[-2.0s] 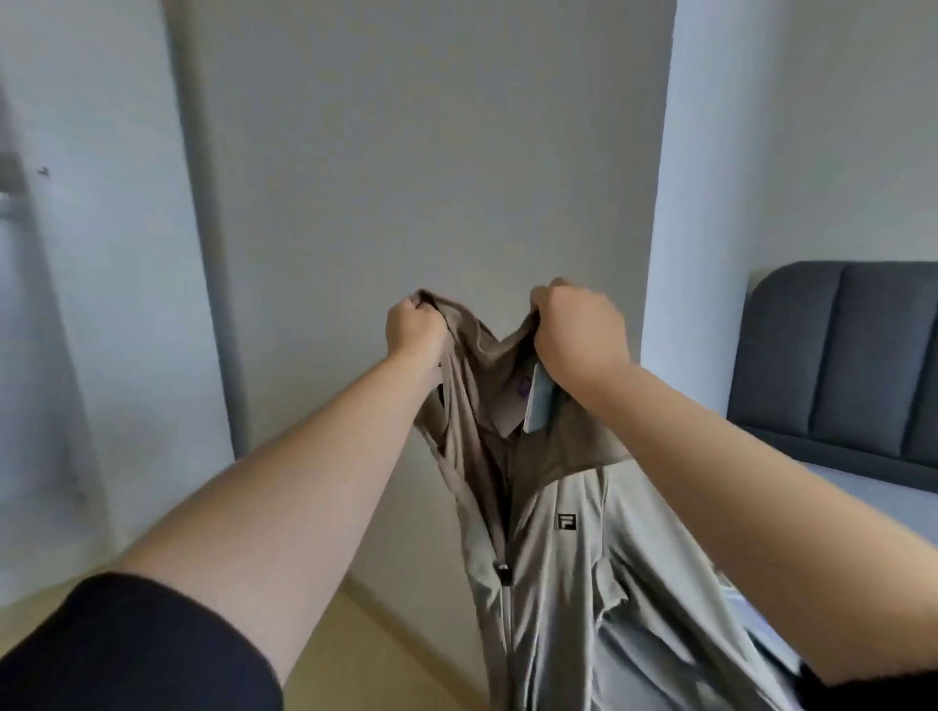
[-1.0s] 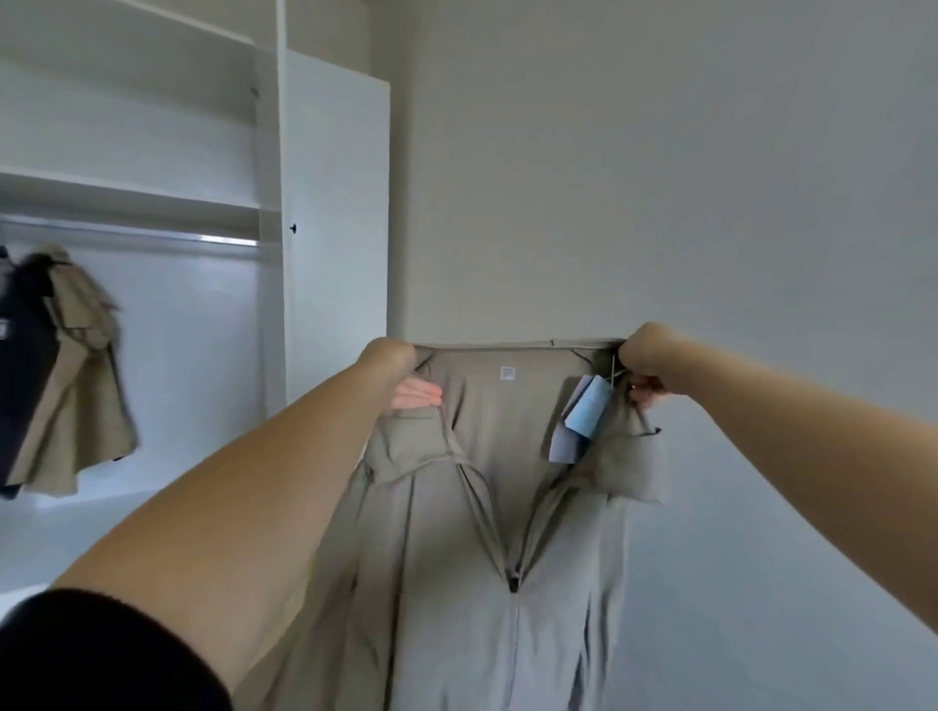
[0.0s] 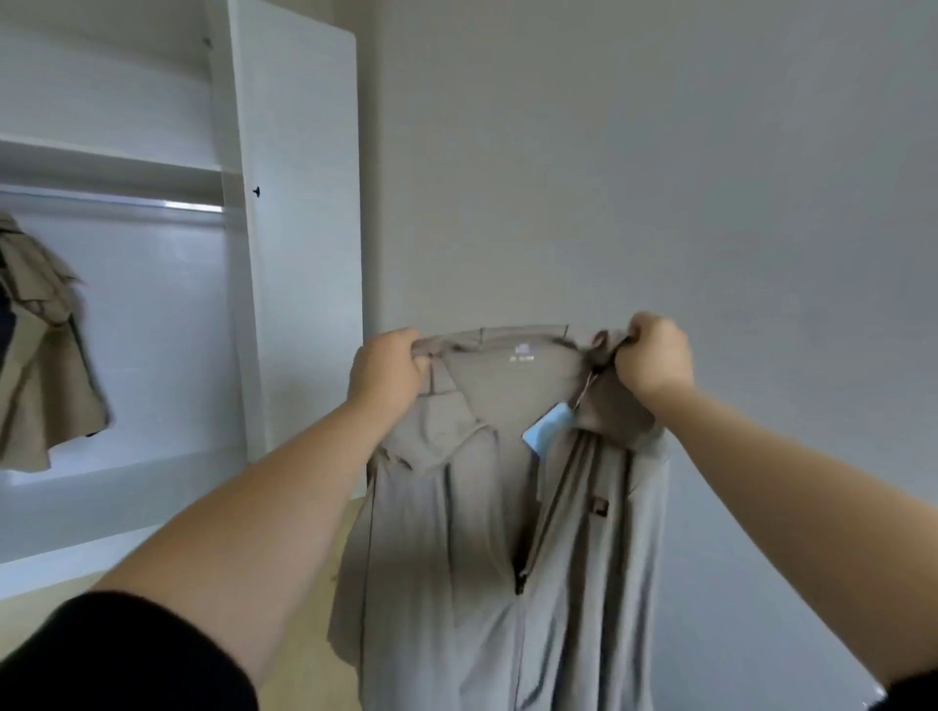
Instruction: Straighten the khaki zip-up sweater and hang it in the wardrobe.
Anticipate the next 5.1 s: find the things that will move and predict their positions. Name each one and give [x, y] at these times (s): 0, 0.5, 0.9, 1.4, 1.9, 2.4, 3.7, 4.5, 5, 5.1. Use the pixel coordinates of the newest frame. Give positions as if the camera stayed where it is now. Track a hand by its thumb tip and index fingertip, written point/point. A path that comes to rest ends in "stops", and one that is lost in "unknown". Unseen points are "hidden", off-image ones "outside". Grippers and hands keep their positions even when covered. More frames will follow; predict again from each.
khaki zip-up sweater: [506, 535] [526, 575] [557, 567] [878, 603] hidden outside outside outside stops
left hand: [432, 354]/[419, 368] [463, 447]/[457, 434] [488, 383]/[481, 395] [667, 155]/[691, 152] unknown
right hand: [639, 350]/[633, 352] [652, 404]/[639, 412] [730, 369]/[719, 378] outside unknown

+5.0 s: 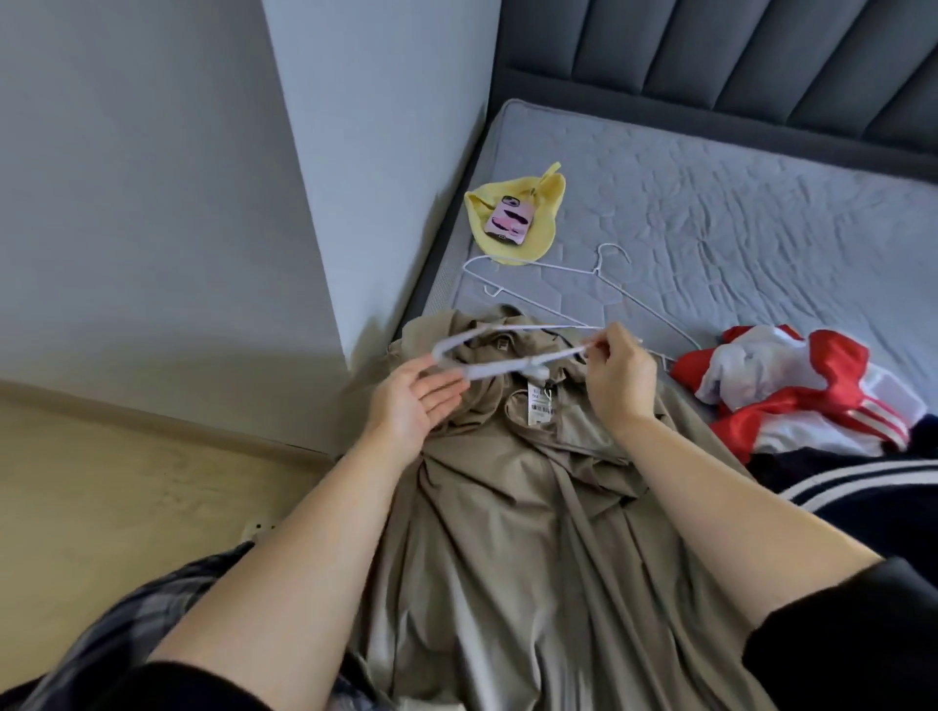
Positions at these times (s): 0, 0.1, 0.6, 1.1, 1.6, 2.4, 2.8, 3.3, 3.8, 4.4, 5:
khaki zip-up sweater: [535, 528] [535, 528] [538, 518] [542, 493] [525, 535] [505, 527] [503, 507] [530, 510] [538, 516] [531, 512] [524, 518]
white wire hanger: [528, 349] [521, 380] [503, 289] [469, 268] [564, 316] [587, 422] [586, 412] [577, 395] [571, 364] [567, 350] [561, 367]
left hand: [420, 368]/[444, 360] [393, 352]/[440, 369] [406, 386]/[427, 387] [377, 373]/[397, 369] [446, 401]/[454, 419] [259, 433]/[255, 423] [443, 390]/[428, 409] [372, 376]/[386, 376] [381, 366]/[394, 365] [342, 351]/[358, 341] [353, 317]/[361, 321]
right hand: [601, 349]/[598, 350] [590, 377]/[587, 374] [565, 395]/[576, 397] [615, 312]/[625, 284] [504, 309]/[488, 307] [541, 446]/[529, 437] [538, 448]/[525, 439] [533, 420]/[537, 445] [624, 348]/[610, 333] [623, 346]/[594, 324] [624, 354]/[602, 348]

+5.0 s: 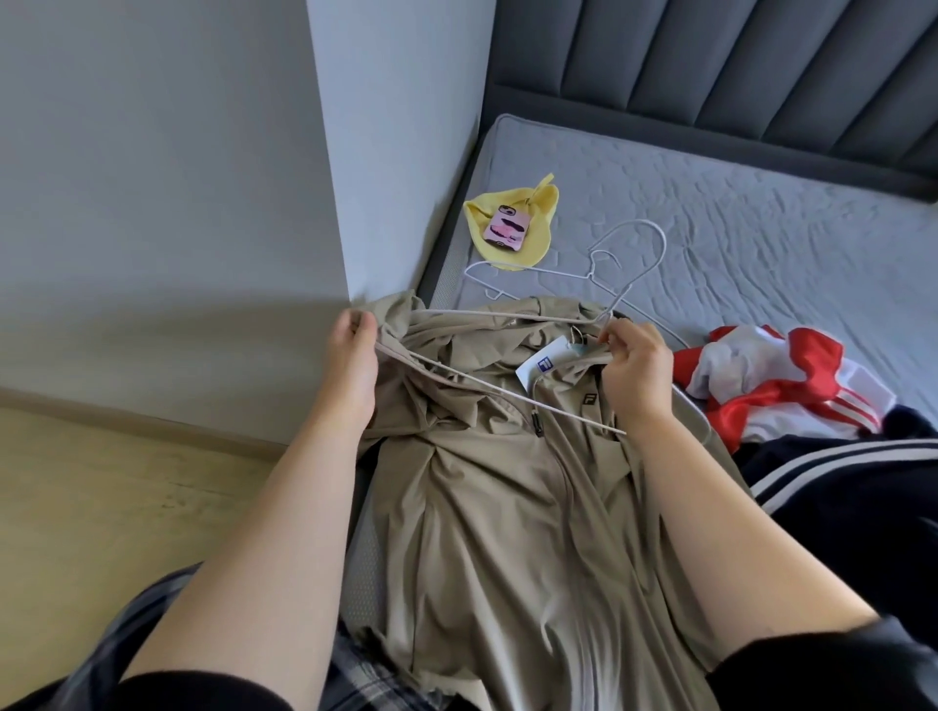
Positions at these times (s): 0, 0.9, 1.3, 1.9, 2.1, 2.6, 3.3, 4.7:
khaki zip-up sweater: [535, 498] [514, 472] [507, 510] [513, 510] [511, 511] [498, 521] [501, 525] hidden
white wire hanger: [564, 359] [531, 355] [454, 372] [415, 371] [418, 375] [422, 382] [443, 390] hidden
left hand: [368, 316]/[378, 319] [430, 380]/[430, 394] [414, 365]/[419, 367] [367, 368]/[366, 386] [367, 375]/[377, 386] [399, 374]/[413, 381] [397, 376]/[416, 362] unknown
right hand: [622, 347]/[602, 343] [550, 329]/[532, 331] [478, 350]/[455, 347] [563, 383]/[563, 361] [593, 348]/[584, 347] [443, 383]/[414, 376] [474, 362]/[468, 374] unknown

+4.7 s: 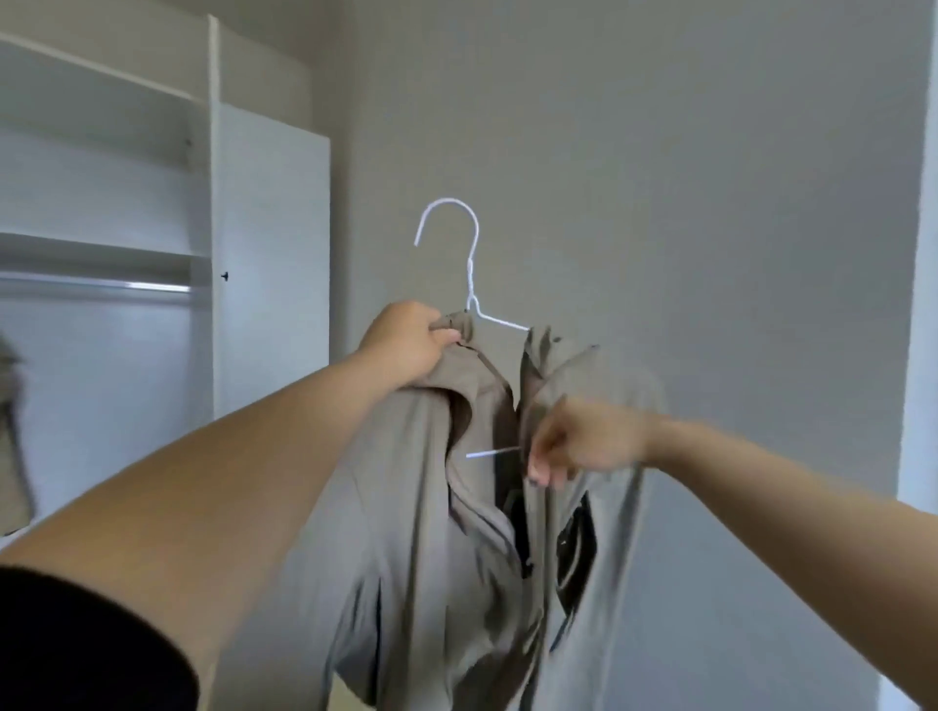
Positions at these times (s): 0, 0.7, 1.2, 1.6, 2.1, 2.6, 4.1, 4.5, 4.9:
khaki zip-up sweater: [469, 535] [480, 617] [500, 605] [509, 645] [524, 673] [489, 650] outside outside outside
white wire hanger: [476, 374] [476, 461] [508, 432] [515, 465] [542, 482] [491, 447] [724, 394] outside outside
left hand: [454, 328]/[427, 348] [453, 424]/[428, 438] [465, 563]/[452, 574] [442, 458]/[435, 442] [447, 463]/[430, 485] [401, 416]/[391, 434] [492, 354]/[477, 369] outside outside
right hand: [547, 450]/[545, 466] [501, 434]/[523, 453] [540, 398]/[555, 420] [558, 436]/[588, 456] [583, 452]/[600, 478] [635, 404]/[621, 429] outside outside outside

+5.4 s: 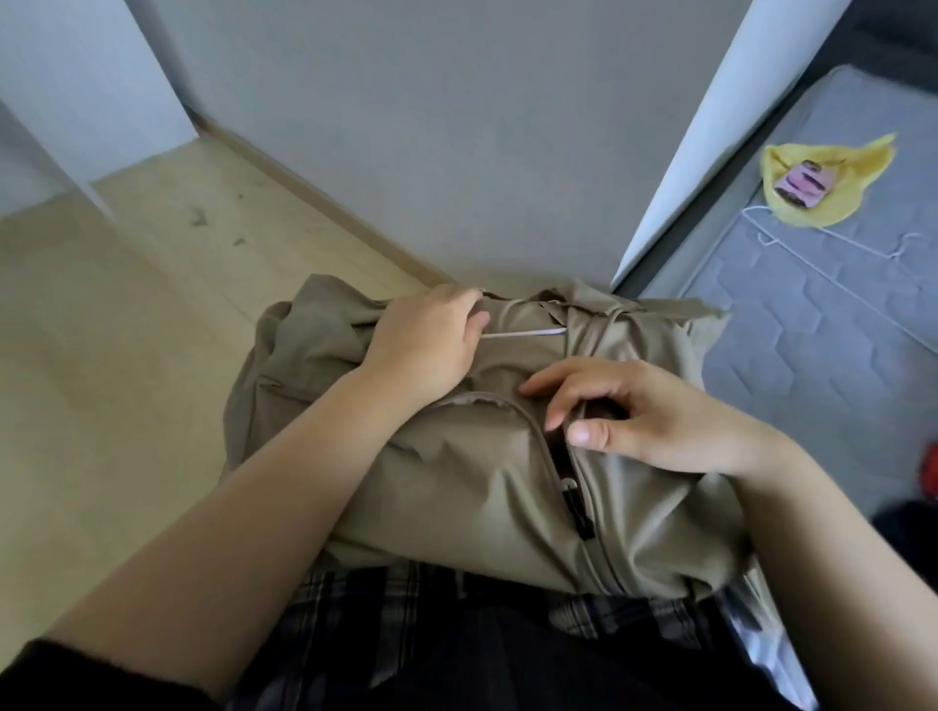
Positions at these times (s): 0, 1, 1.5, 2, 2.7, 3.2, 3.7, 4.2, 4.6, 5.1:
khaki zip-up sweater: [491, 454] [466, 447] [465, 445] [479, 438] [471, 439] [489, 440] [484, 434] [471, 415] [475, 399] [456, 395]
white wire hanger: [513, 325] [485, 320] [485, 320] [485, 320] [485, 320] [485, 320] hidden hidden hidden hidden
left hand: [484, 302]/[480, 288] [599, 483]/[510, 474] [617, 459]/[542, 481] [585, 439]/[529, 472] [562, 415]/[504, 432] [570, 395]/[522, 416] [567, 350]/[512, 388] [537, 368]/[497, 375] [537, 277]/[502, 305] [507, 305]/[470, 312]
right hand: [547, 432]/[546, 433] [575, 385]/[582, 401] [578, 365]/[583, 386] [572, 379]/[582, 388] [553, 319]/[567, 332] [576, 346]/[579, 354] [565, 291]/[573, 307] [572, 213]/[571, 214] [552, 238]/[553, 244] [541, 216]/[535, 216]

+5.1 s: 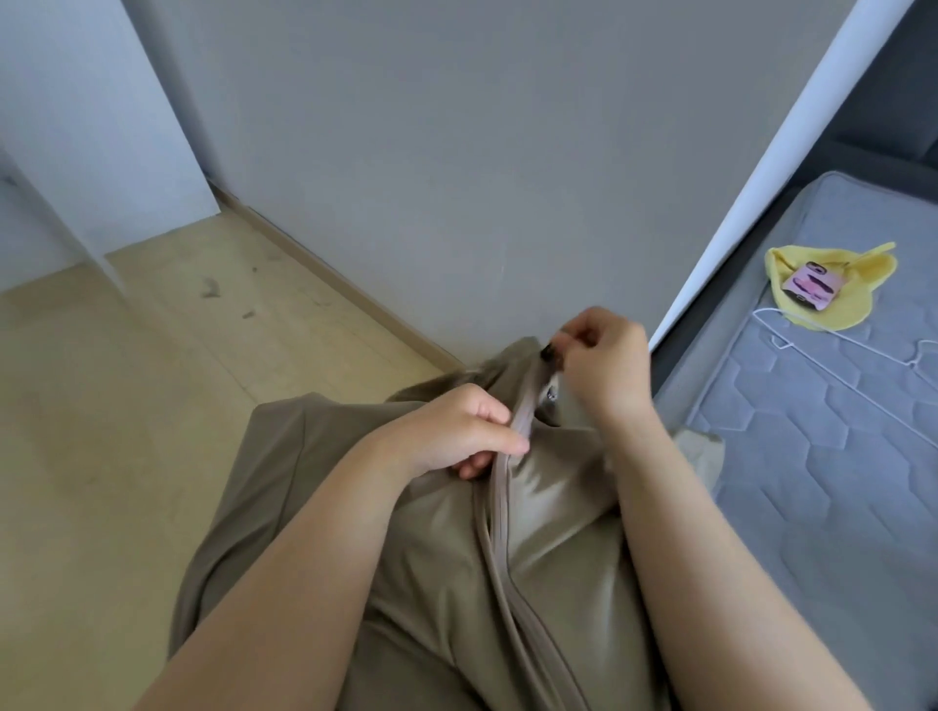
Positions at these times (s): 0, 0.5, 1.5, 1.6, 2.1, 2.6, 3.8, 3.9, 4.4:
khaki zip-up sweater: [469, 542] [474, 529] [472, 540] [472, 539] [474, 502] [462, 482] outside outside outside
white wire hanger: hidden hidden hidden hidden [486, 336] [519, 310] hidden hidden outside
left hand: [527, 442]/[487, 449] [516, 365]/[491, 390] [437, 413]/[405, 426] [434, 427]/[407, 439] [390, 332]/[379, 354] [397, 305]/[390, 320] unknown
right hand: [560, 341]/[556, 345] [543, 323]/[541, 330] [529, 411]/[541, 427] [526, 419]/[535, 428] [564, 360]/[568, 350] [523, 294]/[522, 297] unknown

